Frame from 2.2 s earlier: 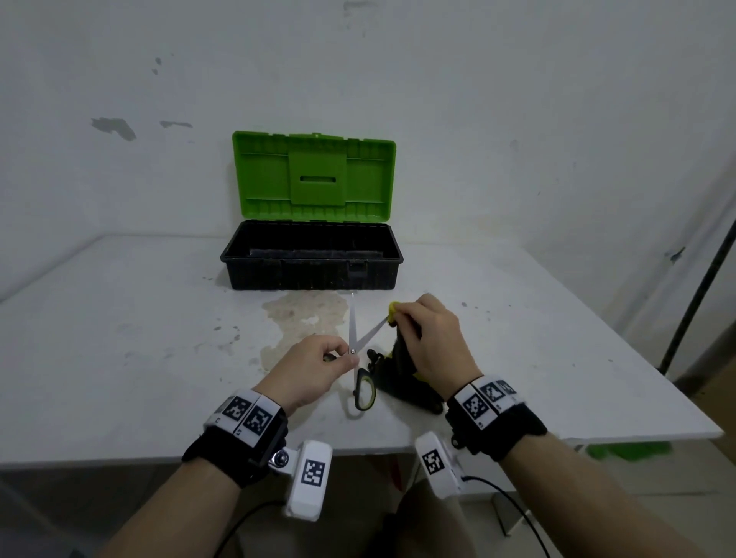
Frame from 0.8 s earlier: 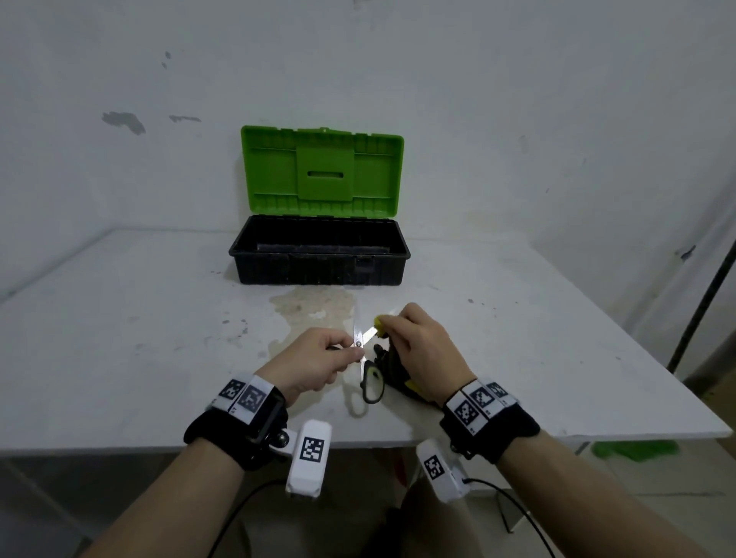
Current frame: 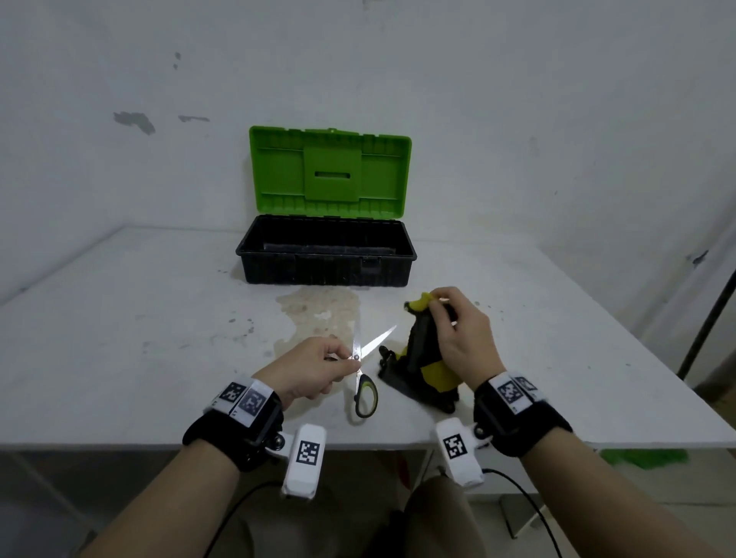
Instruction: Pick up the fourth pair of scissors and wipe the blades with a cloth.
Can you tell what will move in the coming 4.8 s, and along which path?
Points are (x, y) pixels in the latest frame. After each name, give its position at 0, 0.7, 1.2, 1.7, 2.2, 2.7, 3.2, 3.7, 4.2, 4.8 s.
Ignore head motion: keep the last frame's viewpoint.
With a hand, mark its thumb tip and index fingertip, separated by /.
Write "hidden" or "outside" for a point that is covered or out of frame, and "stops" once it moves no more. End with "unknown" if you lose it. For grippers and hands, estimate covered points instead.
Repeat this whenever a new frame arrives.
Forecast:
scissors with black and green handles: (358, 358) (354, 356) (363, 358) (362, 356) (365, 357) (366, 358) (365, 359) (361, 359) (359, 347) (358, 336)
yellow and black cloth: (422, 362) (387, 377) (403, 371) (404, 371) (405, 371) (405, 373) (403, 372) (449, 367) (449, 368) (444, 375)
left hand: (359, 361)/(352, 369) (355, 354)/(355, 363) (360, 358)/(365, 366) (358, 354)/(365, 360) (362, 357)/(369, 369) (363, 358)/(368, 368) (362, 357)/(364, 369) (354, 345)/(364, 354) (355, 342)/(361, 356) (348, 332)/(359, 342)
right hand: (435, 301)/(427, 303) (362, 350)/(357, 345) (388, 312)/(386, 318) (390, 305)/(388, 315) (393, 302)/(392, 315) (397, 301)/(396, 317) (389, 303)/(391, 320) (362, 360)/(361, 360) (361, 365)/(361, 365) (361, 373)/(360, 376)

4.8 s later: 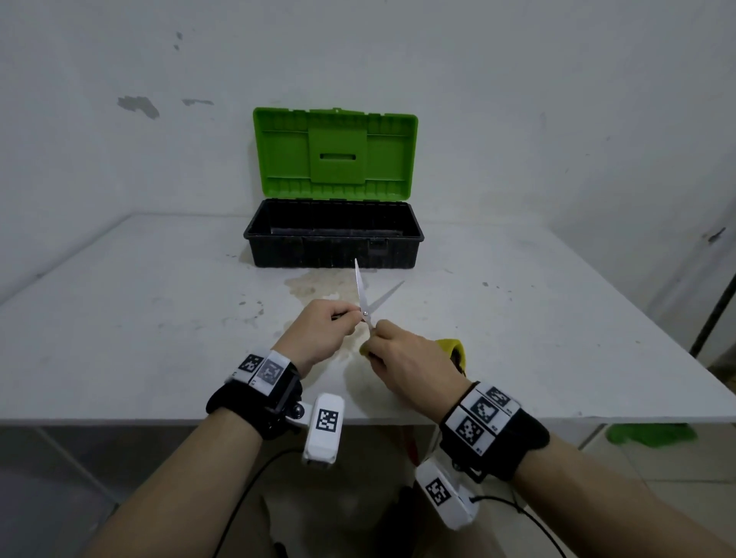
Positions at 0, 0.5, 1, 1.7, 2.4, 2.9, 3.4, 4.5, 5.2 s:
scissors with black and green handles: (366, 315) (370, 312) (372, 316) (368, 316) (355, 334) (360, 321) (347, 316) (343, 309) (353, 304)
yellow and black cloth: (452, 352) (452, 351) (380, 320) (398, 352) (404, 355) (396, 361) (403, 349) (408, 344) (398, 350)
left hand: (357, 311)/(368, 321) (344, 330)/(369, 327) (343, 328)/(371, 323) (367, 320)/(382, 319) (350, 313)/(367, 318) (353, 311)/(365, 321) (349, 310)/(353, 297) (348, 309)/(342, 311) (357, 300)/(350, 309)
right hand: (369, 351)/(369, 354) (364, 329)/(363, 329) (372, 318)/(375, 322) (375, 315)/(374, 315) (379, 312)/(375, 315) (378, 318)/(376, 328) (383, 302)/(380, 301) (404, 300)/(390, 297) (371, 306)/(370, 296)

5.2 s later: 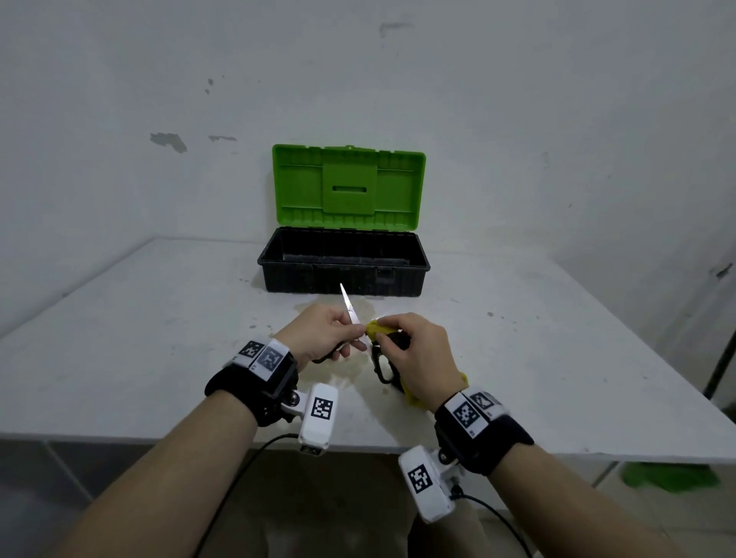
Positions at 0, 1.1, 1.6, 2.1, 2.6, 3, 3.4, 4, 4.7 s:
scissors with black and green handles: (360, 330) (367, 326) (368, 327) (368, 332) (369, 328) (365, 334) (366, 340) (363, 344) (370, 347)
yellow and black cloth: (403, 377) (403, 388) (406, 392) (413, 393) (414, 390) (415, 391) (420, 384) (427, 381) (422, 388)
left hand: (363, 327)/(356, 336) (369, 328)/(362, 336) (371, 327)/(368, 334) (369, 328)/(361, 338) (371, 326)/(363, 335) (366, 329)/(355, 335) (362, 334)/(351, 341) (358, 356)/(360, 353) (368, 343)/(371, 340)
right hand: (377, 333)/(376, 324) (380, 328)/(376, 325) (377, 328)/(375, 331) (383, 332)/(380, 328) (382, 331)/(381, 329) (385, 337)/(380, 332) (399, 321)/(395, 318) (410, 315)/(406, 324) (376, 344)/(373, 337)

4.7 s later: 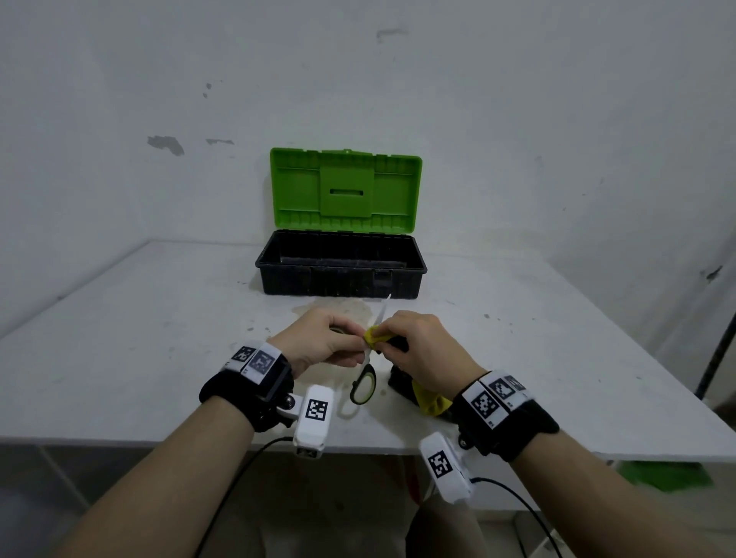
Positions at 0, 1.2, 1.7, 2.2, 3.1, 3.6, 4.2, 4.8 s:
scissors with black and green handles: (368, 349) (374, 350) (374, 348) (372, 346) (377, 339) (376, 328) (367, 323) (367, 318)
yellow and black cloth: (420, 389) (415, 391) (415, 389) (413, 387) (414, 390) (409, 401) (405, 400) (401, 395)
left hand: (367, 345)/(369, 341) (367, 348)/(370, 343) (369, 345)/(372, 342) (367, 344)/(371, 340) (371, 336)/(376, 332) (367, 327)/(372, 322) (361, 324)/(368, 320) (354, 317)/(374, 317)
right hand: (375, 345)/(371, 339) (378, 340)/(371, 343) (378, 332)/(374, 338) (378, 331)/(372, 336) (382, 326)/(380, 336) (376, 339)/(375, 344) (372, 330)/(368, 338) (370, 318)/(372, 332)

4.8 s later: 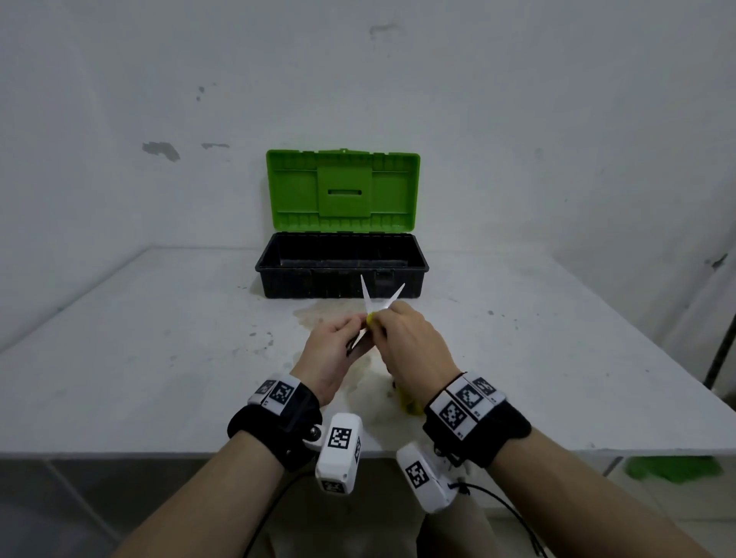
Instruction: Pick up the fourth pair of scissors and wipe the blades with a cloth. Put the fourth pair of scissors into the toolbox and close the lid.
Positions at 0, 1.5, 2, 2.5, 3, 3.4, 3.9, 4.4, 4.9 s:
scissors with black and green handles: (370, 320) (380, 314) (388, 303) (374, 302) (355, 241) (316, 236) hidden hidden hidden
yellow and black cloth: (407, 397) (461, 375) stops
left hand: (357, 319)/(377, 319) (365, 313)/(378, 310) (363, 327)/(371, 317) (358, 325)/(360, 318) (316, 252)/(320, 251) (251, 255)/(254, 254) (262, 267)/(265, 262) (262, 263)/(263, 260) (273, 182)/(265, 184)
right hand: (373, 320)/(375, 334) (416, 307)/(415, 315) (403, 325)/(401, 330) (384, 316)/(394, 317) (353, 259)/(372, 272) (312, 243)/(330, 243) (278, 265)/(296, 264) (299, 247)/(312, 256) (414, 195)/(419, 217)

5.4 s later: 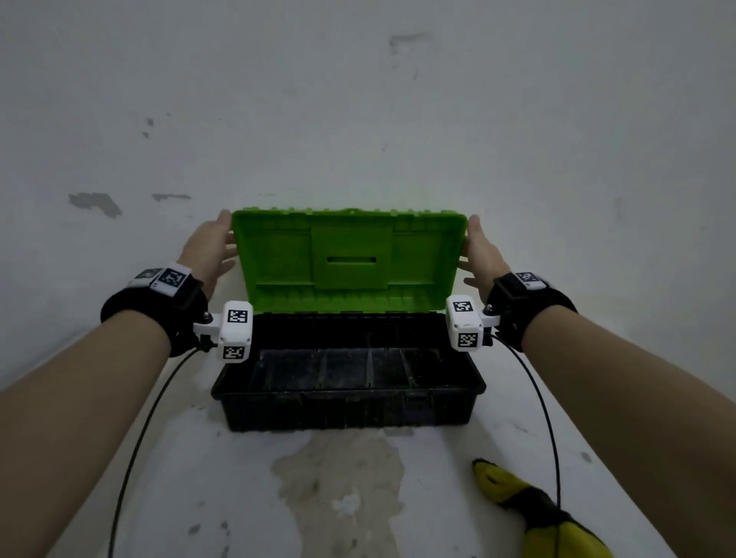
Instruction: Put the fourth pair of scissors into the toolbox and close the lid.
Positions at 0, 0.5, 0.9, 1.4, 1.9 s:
green toolbox lid: (351, 260) (354, 301) (352, 336) (352, 342) (352, 343)
left hand: (226, 213)/(245, 224) (227, 295)/(218, 305) (229, 355)/(219, 346) (232, 372)/(218, 360) (222, 398)/(207, 384)
right hand: (475, 209)/(455, 242) (459, 295)/(466, 301) (453, 352)/(467, 343) (455, 367)/(470, 353) (462, 391)/(475, 373)

